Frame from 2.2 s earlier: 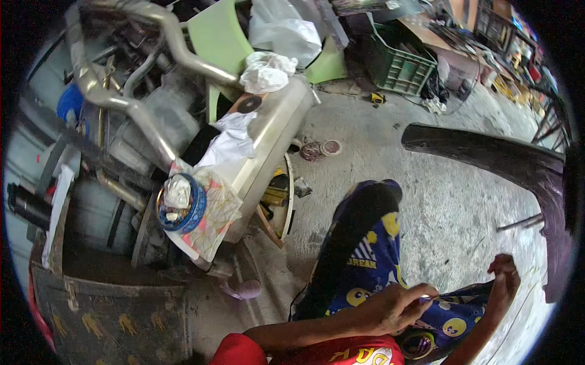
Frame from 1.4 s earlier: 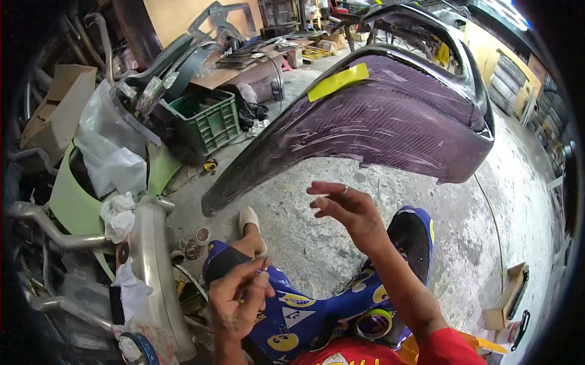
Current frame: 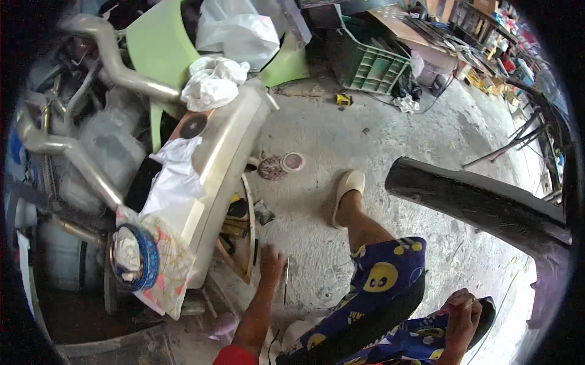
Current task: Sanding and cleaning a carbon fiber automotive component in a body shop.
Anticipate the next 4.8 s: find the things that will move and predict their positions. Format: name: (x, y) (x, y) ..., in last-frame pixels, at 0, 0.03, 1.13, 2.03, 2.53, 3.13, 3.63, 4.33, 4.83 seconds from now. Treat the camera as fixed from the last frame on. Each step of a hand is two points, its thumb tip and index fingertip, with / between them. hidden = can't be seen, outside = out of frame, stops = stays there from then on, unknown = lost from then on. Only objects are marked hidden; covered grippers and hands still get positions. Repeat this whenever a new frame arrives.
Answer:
folded gray sandpaper: (264, 213) (264, 213) (349, 278) (431, 231) (458, 229) (469, 230) (475, 237) (478, 236) (482, 226)
left hand: (281, 250)/(274, 244) (282, 243)/(275, 237) (428, 356)/(421, 343) (505, 257)/(500, 251) (524, 267)/(519, 254) (531, 260)/(524, 258) (532, 261)/(524, 264) (529, 262)/(522, 264) (532, 257)/(525, 260)
right hand: (470, 294)/(456, 300) (470, 294)/(456, 301) (430, 358)/(431, 341) (528, 287)/(532, 268) (539, 274)/(536, 250) (538, 272)/(532, 249) (542, 279)/(532, 257) (540, 277)/(532, 256) (544, 277)/(542, 252)

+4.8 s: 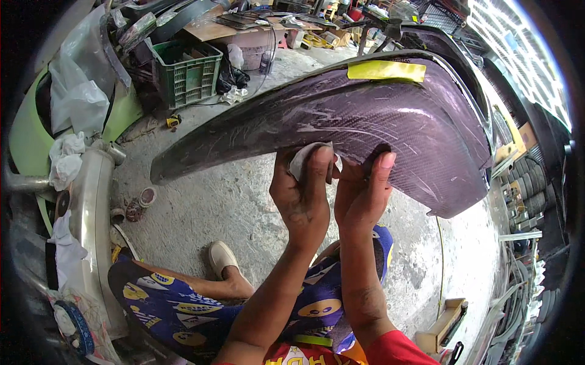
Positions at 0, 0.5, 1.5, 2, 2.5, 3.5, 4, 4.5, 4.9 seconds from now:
folded gray sandpaper: (305, 160) (297, 155) (327, 170) (302, 162) (285, 158) (287, 181) (275, 179) (241, 196) (216, 181)
left hand: (320, 148)/(325, 158) (328, 147)/(328, 153) (333, 152)/(332, 164) (320, 146)/(326, 164) (316, 145)/(321, 158) (304, 166)/(305, 173) (295, 164)/(292, 168) (258, 181)/(261, 186) (242, 165)/(231, 157)
right hand: (390, 156)/(369, 135) (384, 150)/(361, 138) (389, 152)/(352, 159) (391, 154)/(368, 131) (392, 155)/(373, 129) (406, 152)/(379, 124) (400, 159)/(368, 127) (294, 139)/(295, 131) (318, 138)/(294, 131)

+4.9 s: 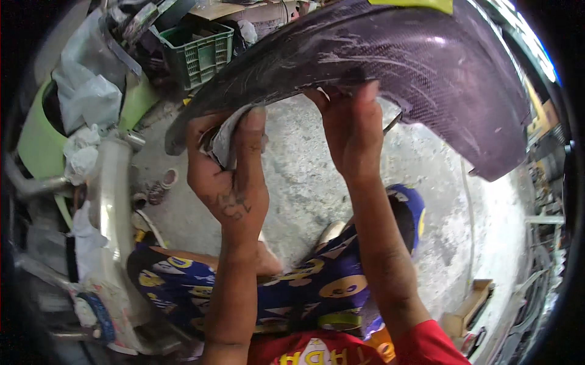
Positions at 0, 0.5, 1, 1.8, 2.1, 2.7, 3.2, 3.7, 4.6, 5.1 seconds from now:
folded gray sandpaper: (224, 139) (240, 127) (250, 125) (235, 168) (231, 181) (227, 180) (225, 180) (226, 182) (227, 183) (156, 214)
left hand: (254, 115)/(241, 110) (270, 108)/(251, 95) (276, 98)/(264, 92) (267, 151)/(252, 147) (257, 165)/(244, 162) (251, 164)/(236, 158) (251, 163)/(236, 159) (252, 165)/(237, 159) (252, 166)/(238, 162) (172, 195)/(156, 187)
right hand: (343, 81)/(314, 76) (340, 80)/(298, 95) (329, 80)/(300, 74) (369, 85)/(323, 74) (297, 105)/(314, 89) (324, 97)/(316, 88) (329, 96)/(314, 91) (346, 84)/(324, 87) (342, 85)/(320, 85) (360, 97)/(331, 96)

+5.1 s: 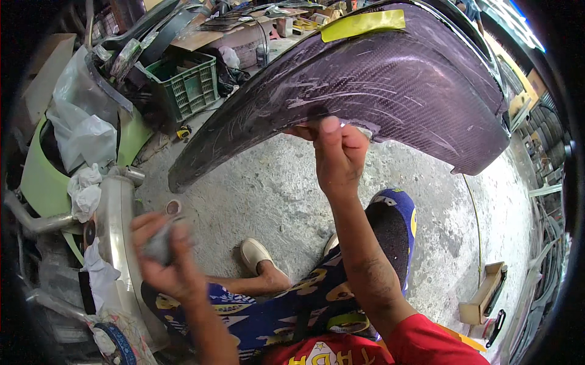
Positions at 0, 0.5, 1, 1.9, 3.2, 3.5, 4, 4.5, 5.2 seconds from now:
folded gray sandpaper: (163, 243) (185, 288) hidden hidden hidden hidden hidden hidden hidden
thin metal scraping tool: hidden (217, 301) (215, 294) (206, 262) (197, 147) (188, 159) (190, 178) (185, 178) (207, 201)
left hand: (174, 225)/(160, 219) (186, 281)/(181, 282) (235, 284)/(228, 280) (193, 262)/(195, 254) (249, 123)/(244, 106) (253, 125)/(251, 108) (264, 130)/(258, 114) (258, 130)/(253, 116) (273, 137)/(271, 123)
right hand: (325, 118)/(300, 121) (331, 128)/(318, 115) (309, 141)/(307, 137) (249, 215)/(234, 201) (285, 125)/(280, 119) (287, 124)/(281, 120) (287, 128)/(282, 121) (287, 129)/(281, 120) (285, 133)/(279, 126)

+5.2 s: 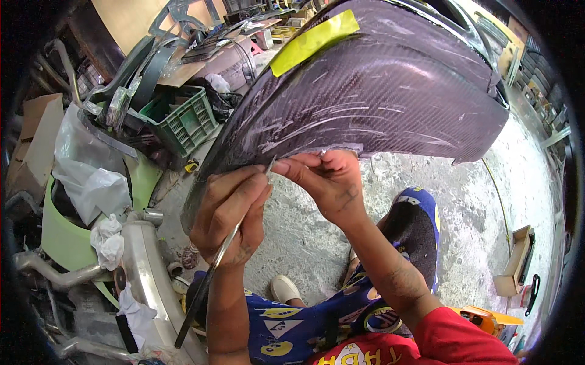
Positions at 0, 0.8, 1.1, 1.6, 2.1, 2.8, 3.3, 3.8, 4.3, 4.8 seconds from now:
thin metal scraping tool: (220, 254) (191, 239) (201, 249) (218, 252) (194, 242) (175, 237) (191, 243) (206, 257) (206, 254) (216, 256)
left hand: (267, 182)/(259, 175) (258, 179)/(254, 167) (262, 179)/(257, 166) (266, 179)/(264, 167) (257, 178)/(256, 167) (245, 183)/(243, 171) (250, 181)/(246, 171) (257, 180)/(254, 170) stops

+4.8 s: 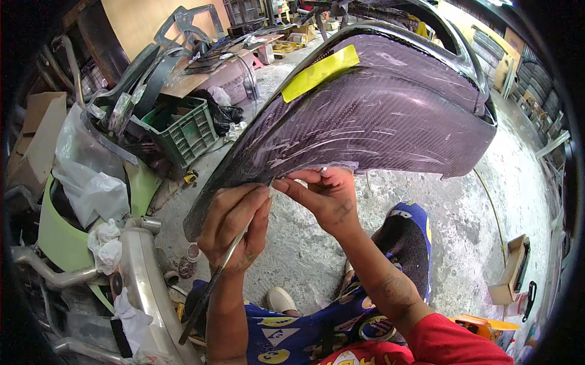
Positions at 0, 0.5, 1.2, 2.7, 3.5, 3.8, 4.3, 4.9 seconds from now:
thin metal scraping tool: (225, 261) (219, 264) (208, 253) (208, 253) (195, 248) (206, 252) (199, 236) (203, 244)
left hand: (266, 197)/(264, 187) (262, 198)/(264, 188) (259, 196)/(260, 186) (256, 197)/(259, 186) (247, 208)/(238, 200) (264, 220)/(260, 212) (243, 202)/(236, 191) (248, 201)/(239, 194)
right hand: (283, 187)/(279, 178) (281, 189)/(278, 179) (283, 191)/(281, 177) (281, 195)/(281, 176) (283, 206)/(283, 175) (286, 208)/(282, 211) (284, 178)/(284, 165) (279, 185)/(277, 173)

